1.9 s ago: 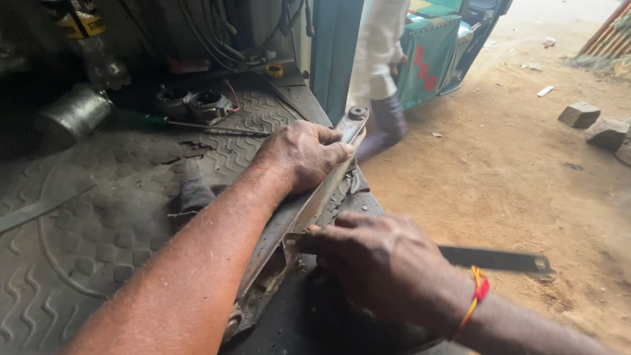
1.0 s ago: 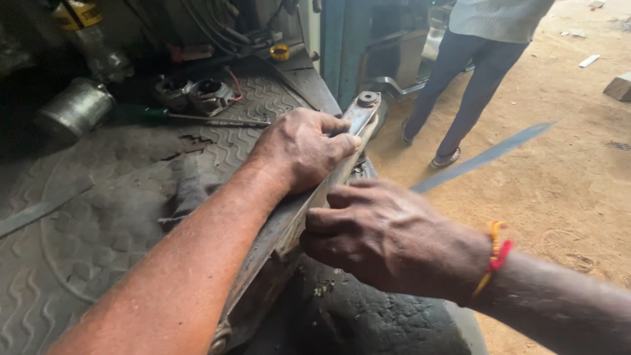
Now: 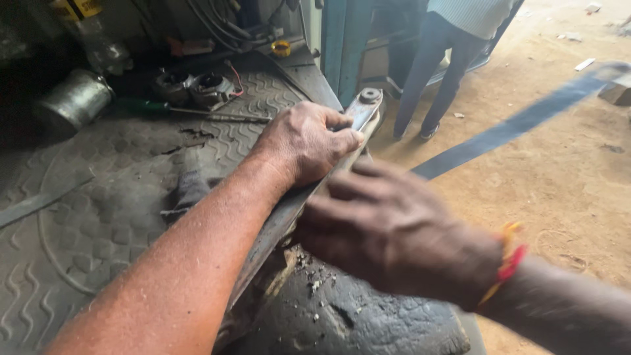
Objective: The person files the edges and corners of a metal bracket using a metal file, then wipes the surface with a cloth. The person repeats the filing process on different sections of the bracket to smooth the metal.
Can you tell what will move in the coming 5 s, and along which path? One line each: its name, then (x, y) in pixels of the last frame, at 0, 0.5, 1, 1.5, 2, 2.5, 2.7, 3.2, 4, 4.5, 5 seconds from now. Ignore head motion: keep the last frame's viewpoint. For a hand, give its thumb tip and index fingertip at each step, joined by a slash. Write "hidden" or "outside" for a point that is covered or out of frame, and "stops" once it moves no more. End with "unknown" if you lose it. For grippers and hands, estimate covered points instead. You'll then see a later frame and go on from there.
long metal bracket: (290, 219) (297, 219) (296, 220) (298, 221) (296, 223) (302, 224) (301, 223) (302, 220) (305, 217) (298, 216) (297, 214)
flat hacksaw blade (file): (449, 160) (453, 169) (325, 224) (592, 160) (527, 128) (474, 116) (451, 105) (462, 95) (445, 92) (438, 97) (398, 111)
left hand: (355, 142)/(350, 127) (353, 140)/(348, 126) (354, 145)/(351, 129) (356, 143)/(347, 124) (355, 144)/(348, 127) (357, 129)/(349, 122) (346, 133)/(340, 121) (336, 132)/(338, 137) (334, 128)/(337, 132) (333, 129)/(333, 136) (332, 127)/(333, 135)
right hand: (311, 249)/(298, 246) (321, 255)/(303, 249) (364, 223)/(337, 213) (463, 162)/(447, 143) (475, 173)/(461, 167) (391, 164)/(383, 160) (371, 168)/(365, 160) (364, 170)/(362, 159) (352, 179)/(346, 166) (347, 180)/(343, 172) (329, 201)/(320, 189)

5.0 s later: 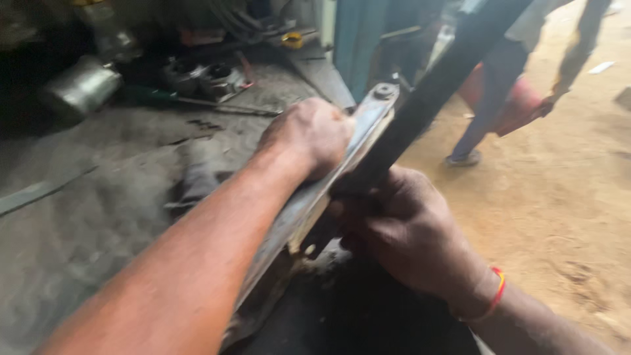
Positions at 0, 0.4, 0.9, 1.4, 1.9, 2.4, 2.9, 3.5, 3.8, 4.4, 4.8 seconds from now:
long metal bracket: (306, 209) (303, 213) (306, 212) (299, 216) (300, 210) (302, 213) (301, 213) (296, 217) stops
flat hacksaw blade (file): (419, 108) (474, 124) (422, 175) (440, 194) (442, 199) (457, 141) (472, 140) (471, 149) (508, 139) (513, 168) (517, 189)
right hand: (342, 197)/(333, 185) (369, 197)/(367, 180) (325, 250)/(330, 233) (332, 241)/(346, 227) (337, 236)/(338, 212) (366, 189)/(383, 176) (372, 184)/(392, 176) (356, 200)/(368, 185) (411, 155)/(429, 145) (405, 142)/(417, 139) (405, 154)/(416, 155)

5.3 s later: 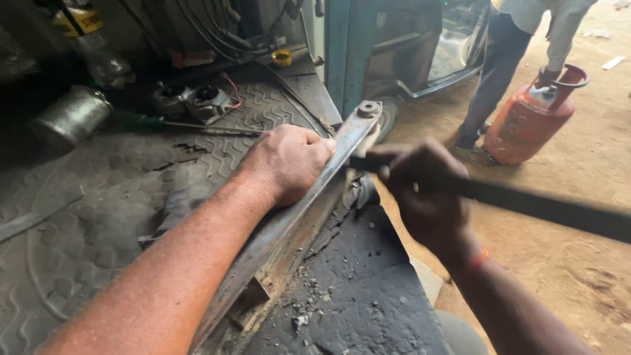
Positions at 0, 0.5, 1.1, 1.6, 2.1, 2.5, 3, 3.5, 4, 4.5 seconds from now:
flat hacksaw blade (file): (488, 194) (488, 194) (491, 188) (485, 207) (472, 235) (484, 218) (487, 207) (496, 224) (474, 212) (490, 178)
left hand: (330, 145)/(324, 157) (332, 147)/(327, 159) (329, 148)/(329, 152) (338, 152)/(329, 143) (333, 148)/(328, 137) (334, 154)/(328, 143) (334, 153)/(330, 143) (335, 151)/(329, 143) (334, 152)/(330, 147) (337, 148)/(334, 141)
right hand: (382, 168)/(393, 170) (379, 151)/(393, 155) (387, 155)/(399, 156) (384, 151)/(395, 157) (378, 160)/(385, 167) (385, 172)/(393, 173) (387, 154)/(396, 160) (380, 170)/(392, 178) (369, 167)/(378, 171) (363, 169)/(375, 170)

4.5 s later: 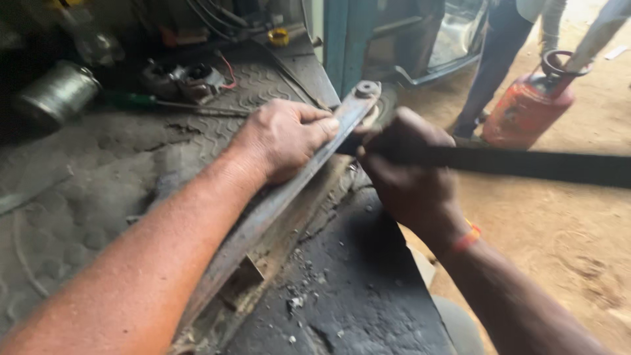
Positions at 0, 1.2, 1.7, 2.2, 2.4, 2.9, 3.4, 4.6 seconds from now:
long metal bracket: (274, 219) (276, 215) (267, 211) (258, 201) (258, 196) (261, 190) (219, 168) (100, 131)
flat hacksaw blade (file): (488, 162) (482, 214) (497, 220) (497, 234) (502, 249) (511, 275) (485, 273) (163, 170)
dark cloth rag: (166, 192) (166, 192) (166, 192) (166, 192) (166, 192) (166, 192) (166, 192) (63, 300)
left hand: (332, 130)/(329, 123) (330, 125)/(324, 124) (323, 123)/(315, 119) (214, 314)/(168, 208) (210, 292)/(176, 222) (143, 255)/(145, 207) (136, 208)/(116, 186) (51, 163)/(34, 157)
right hand: (358, 152)/(371, 153) (341, 189)/(355, 190) (338, 203)/(350, 200) (334, 188)/(348, 186) (330, 200)/(345, 198) (384, 187)/(383, 188) (392, 198)/(393, 196) (151, 283)/(110, 235)

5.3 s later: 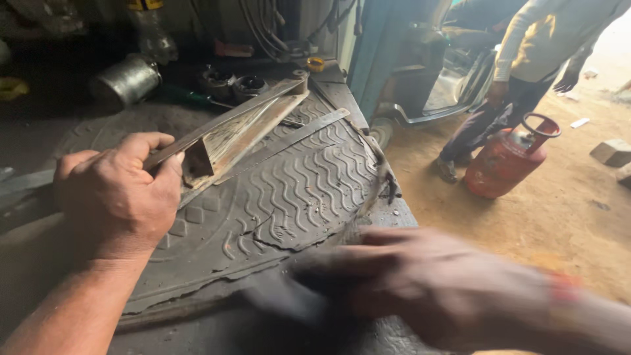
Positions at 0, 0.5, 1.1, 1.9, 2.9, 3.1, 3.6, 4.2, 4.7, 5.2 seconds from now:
long metal bracket: (227, 138) (241, 136) (232, 128) (235, 144) stops
dark cloth rag: (291, 301) (307, 194) (454, 156) (379, 200) (396, 229) (475, 189) (389, 213) (304, 171) (422, 118) (412, 131)
grey patterned rubber mat: (192, 212) (192, 212) (192, 212) (211, 207) (256, 187) (260, 182) (258, 179) (226, 201) (226, 194) (228, 195)
left hand: (185, 155)/(170, 147) (195, 152)/(181, 145) (186, 146)/(177, 144) (290, 241)/(281, 237) (248, 209)/(256, 193) (237, 197)/(240, 185) (238, 229)/(243, 218) (302, 259)/(307, 238) (305, 260)/(310, 242) (305, 258)/(295, 248)
right hand: (396, 314)/(357, 309) (312, 184)/(286, 175) (452, 168)/(434, 170) (401, 215)/(380, 195) (418, 241)/(386, 231) (478, 196)/(465, 194) (416, 222)/(379, 205) (312, 179)/(298, 165) (419, 131)/(414, 121) (408, 138)/(391, 118)

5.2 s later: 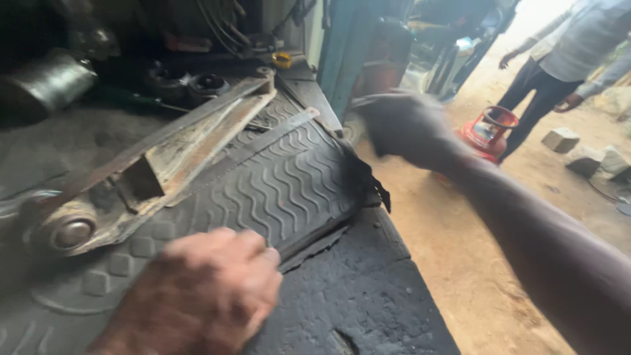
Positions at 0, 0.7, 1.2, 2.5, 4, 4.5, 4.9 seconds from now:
long metal bracket: (170, 158) (170, 158) (170, 158) (170, 158) (175, 155) (201, 149) (244, 95)
dark cloth rag: (380, 128) (174, 307) (343, 147) (361, 220) (333, 189) (315, 224) (317, 227)
grey patterned rubber mat: (168, 222) (215, 176) (208, 182) (191, 203) (152, 238) stops
left hand: (270, 283)/(259, 271) (184, 167)/(174, 174) (182, 163)/(164, 171) (264, 254)/(252, 246) (143, 197)/(102, 198) (183, 140)/(156, 150) (189, 111)/(170, 130)
right hand: (375, 135)/(356, 114) outside (374, 172)/(344, 163) (361, 230)/(350, 217) (349, 188)/(330, 179) (332, 247)/(308, 226) (339, 228)/(322, 212)

